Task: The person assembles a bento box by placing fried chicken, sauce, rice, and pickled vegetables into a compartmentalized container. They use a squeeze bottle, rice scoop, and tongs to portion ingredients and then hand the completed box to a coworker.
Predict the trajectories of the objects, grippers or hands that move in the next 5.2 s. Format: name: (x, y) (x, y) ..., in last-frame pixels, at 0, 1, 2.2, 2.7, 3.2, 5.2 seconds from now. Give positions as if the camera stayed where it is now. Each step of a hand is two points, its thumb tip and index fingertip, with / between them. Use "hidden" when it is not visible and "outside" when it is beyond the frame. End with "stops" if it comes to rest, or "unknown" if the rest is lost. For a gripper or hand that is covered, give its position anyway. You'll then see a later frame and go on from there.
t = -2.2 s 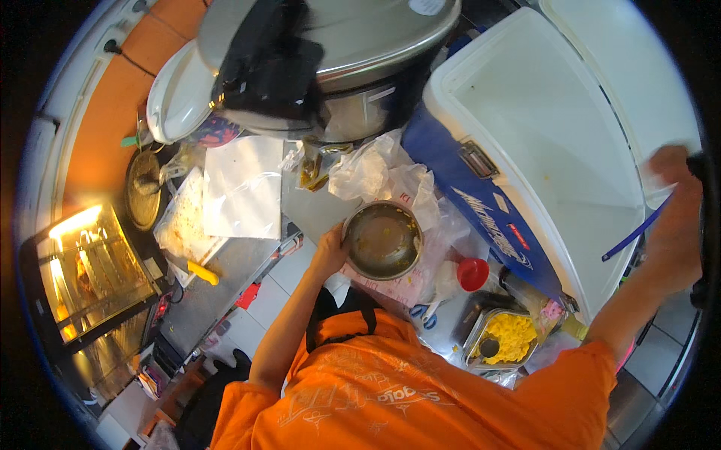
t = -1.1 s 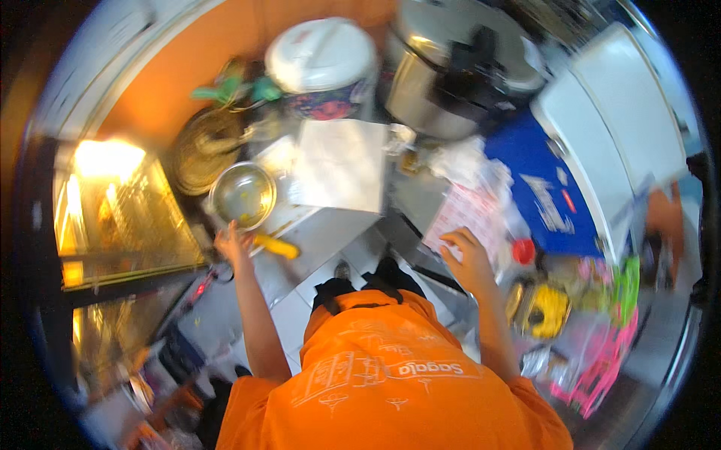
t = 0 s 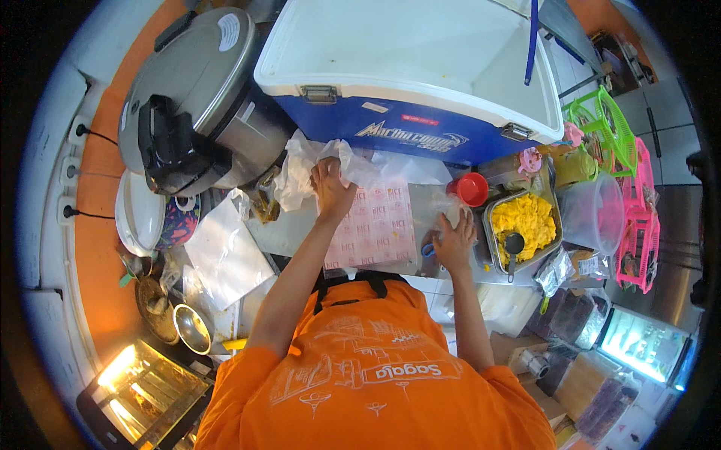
white wrapping paper for rice portion: (329, 166) (341, 228) (361, 232) (360, 228) (366, 214) (363, 212)
left hand: (352, 180)/(343, 162) (315, 199)/(312, 194) (328, 206)/(324, 219) (340, 220)/(336, 203) (351, 242)/(346, 192) unknown
right hand: (439, 233)/(444, 213) (384, 253)/(380, 241) (388, 245)/(393, 231) (370, 251)/(367, 203) (375, 239)/(379, 193) outside

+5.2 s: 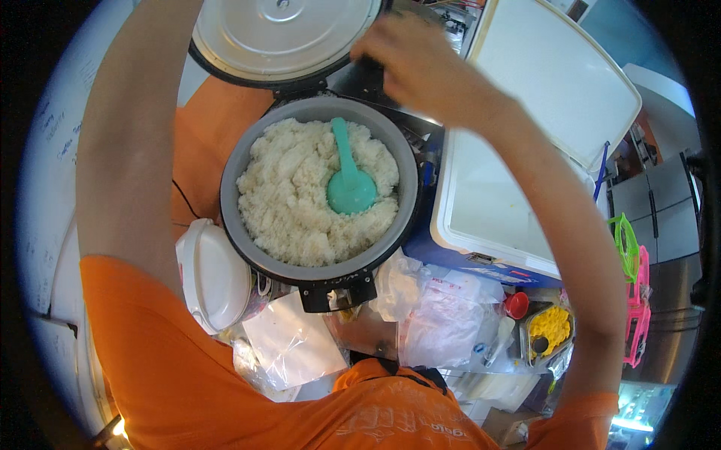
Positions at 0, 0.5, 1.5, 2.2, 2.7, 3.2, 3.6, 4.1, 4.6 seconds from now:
large rice cooker lid: hidden (287, 37) (269, 68) stops
teal rice scoop: (350, 187) (351, 188) (329, 180) (315, 246) (307, 211) (328, 240) (339, 212) (301, 222) (327, 240)
right hand: (387, 77)/(360, 46) (358, 149)/(338, 152) (372, 159)/(377, 146) (357, 234)/(341, 210) (353, 197)/(339, 181) (365, 222)/(350, 209) (377, 204)/(369, 206) (339, 216)/(331, 194) (358, 219)/(355, 209)

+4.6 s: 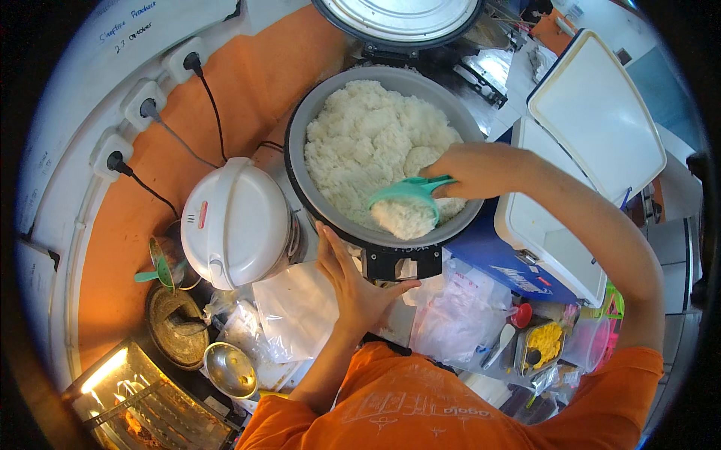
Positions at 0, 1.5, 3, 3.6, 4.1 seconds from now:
teal rice scoop: (406, 207) (537, 299) (486, 306) (496, 308) (496, 308)
right hand: (440, 194)/(433, 184) (524, 321)/(514, 311) (480, 324)/(493, 307) (455, 347)/(458, 339) (454, 332)/(456, 339)

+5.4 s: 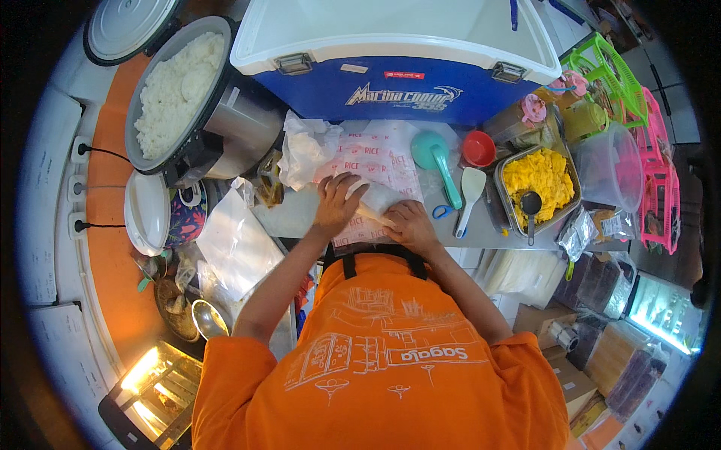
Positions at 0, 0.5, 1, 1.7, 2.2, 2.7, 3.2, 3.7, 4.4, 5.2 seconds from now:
white wrapping paper for rice portion: (375, 202) (370, 199) (372, 198) (373, 202) (325, 213) (247, 366) (275, 427) (285, 436) (291, 448) hidden
left hand: (356, 204)/(359, 188) (338, 216)/(349, 204) (349, 205)/(354, 194) (366, 201)/(362, 188) (336, 200)/(328, 188) (238, 354)/(243, 350) (277, 423)/(275, 420) (309, 437)/(312, 432) (308, 434)/(312, 428) (295, 368)/(297, 364)
right hand: (390, 227)/(388, 218) (396, 222)/(388, 210) (397, 201)/(390, 184) (391, 208)/(389, 193) (350, 211)/(345, 187) (254, 370)/(236, 348) (272, 425)/(262, 417) (281, 436)/(278, 429) (291, 439)/(285, 435) (390, 333)/(393, 329)

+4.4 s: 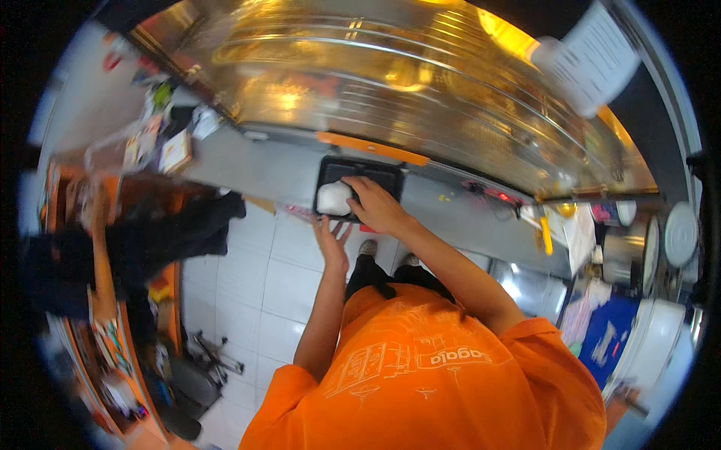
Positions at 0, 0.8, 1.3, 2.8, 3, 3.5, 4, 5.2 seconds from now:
blue and white cooler lid: hidden (656, 344) (656, 344) (630, 346) stops
brown sauce packet: hidden hidden hidden (587, 430) (585, 425) (587, 429) (582, 441) (545, 434)
left hand: (326, 216)/(314, 213) (450, 228)/(448, 229) (603, 328)/(603, 323) (616, 352)/(618, 344) (600, 367)/(601, 363) (592, 404)/(590, 403) (579, 428)/(577, 426) (550, 425)/(547, 422)
right hand: (353, 201)/(352, 186) (508, 340)/(504, 340) (590, 387)/(589, 387) (605, 388)/(607, 390) (589, 421)/(588, 422) (584, 428)/(585, 429) (583, 438)/(583, 437) outside

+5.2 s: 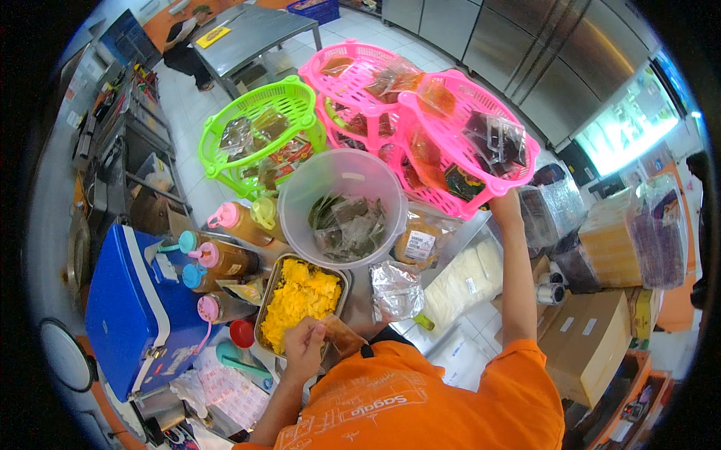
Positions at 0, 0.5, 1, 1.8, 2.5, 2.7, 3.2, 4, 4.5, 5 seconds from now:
brown sauce packet: (341, 336) (344, 330) (305, 348) outside outside outside outside hidden hidden hidden
thin clear plastic packet: hidden (526, 218) (298, 343) outside outside outside outside outside stops
green sauce packet: hidden hidden (345, 225) (278, 159) outside outside outside outside stops
left hand: (320, 323)/(323, 331) (335, 323)/(338, 321) (301, 345)/(307, 341) outside outside outside outside outside outside outside
right hand: (484, 189)/(480, 177) (520, 235)/(522, 230) (337, 210)/(341, 208) (280, 170)/(273, 139) outside outside outside outside outside outside

